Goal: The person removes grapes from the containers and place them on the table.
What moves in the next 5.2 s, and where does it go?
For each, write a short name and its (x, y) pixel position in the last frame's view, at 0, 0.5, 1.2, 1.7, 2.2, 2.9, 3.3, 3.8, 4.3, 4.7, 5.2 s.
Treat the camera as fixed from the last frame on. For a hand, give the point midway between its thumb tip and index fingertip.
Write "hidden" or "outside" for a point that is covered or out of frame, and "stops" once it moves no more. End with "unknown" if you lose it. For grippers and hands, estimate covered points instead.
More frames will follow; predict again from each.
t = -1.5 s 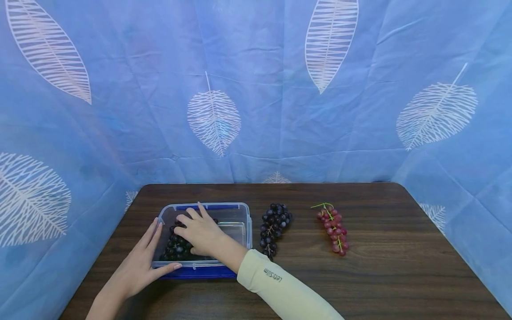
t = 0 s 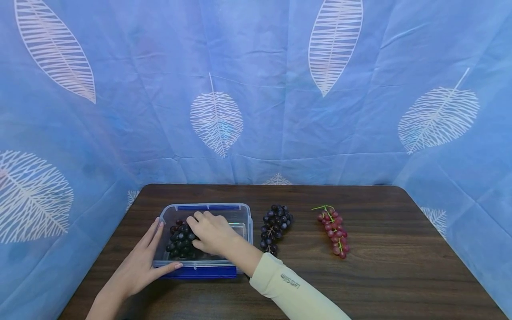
green-black grape bunch: (185, 239) (192, 235) (205, 229) (213, 225) (227, 220) (254, 217) (272, 223) (276, 244) (276, 261) (278, 277) (281, 284)
right hand: (197, 233) (203, 230) (213, 222) (221, 220) (235, 215) (265, 213) (283, 220) (288, 241) (288, 258) (289, 274) (293, 286)

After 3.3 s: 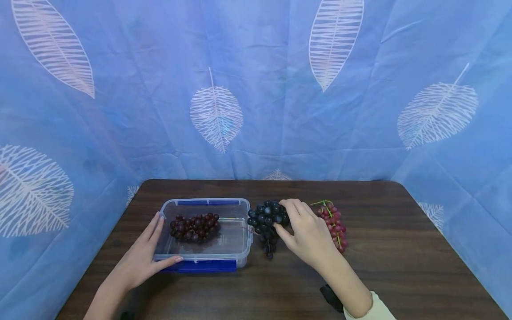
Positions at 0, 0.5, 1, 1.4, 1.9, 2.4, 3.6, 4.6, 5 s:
green-black grape bunch: (272, 218) (276, 238) (276, 255) (278, 270) (281, 278) (282, 280) (276, 285) stops
right hand: (282, 215) (287, 236) (287, 253) (289, 267) (292, 279) (292, 284) (280, 280) (246, 252) (236, 240)

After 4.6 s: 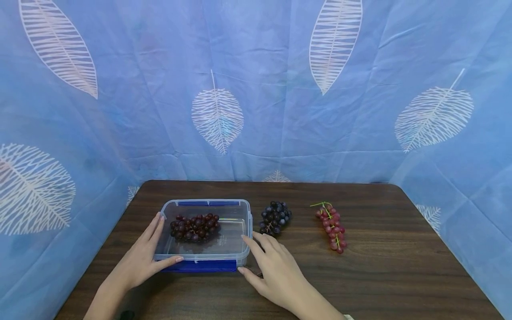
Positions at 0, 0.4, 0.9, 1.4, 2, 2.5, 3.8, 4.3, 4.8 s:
right hand: (246, 252) (236, 239) (224, 231) (215, 224) (202, 221) (194, 227) (195, 235) (200, 237) (200, 236)

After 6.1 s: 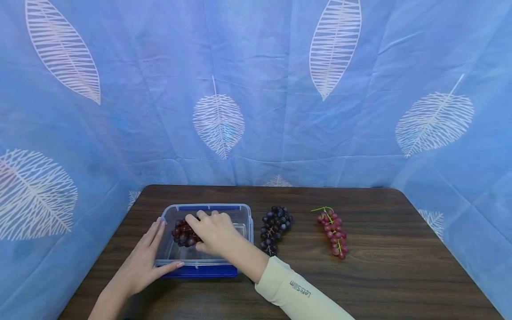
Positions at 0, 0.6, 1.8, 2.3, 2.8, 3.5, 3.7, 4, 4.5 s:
dark red grape bunch: (193, 234) (208, 225) (252, 232) (293, 236) (318, 244) (331, 265) (333, 268) (338, 271) (342, 272)
right hand: (198, 233) (215, 224) (263, 232) (302, 237) (327, 247) (340, 269) (342, 272) (348, 276) (355, 282)

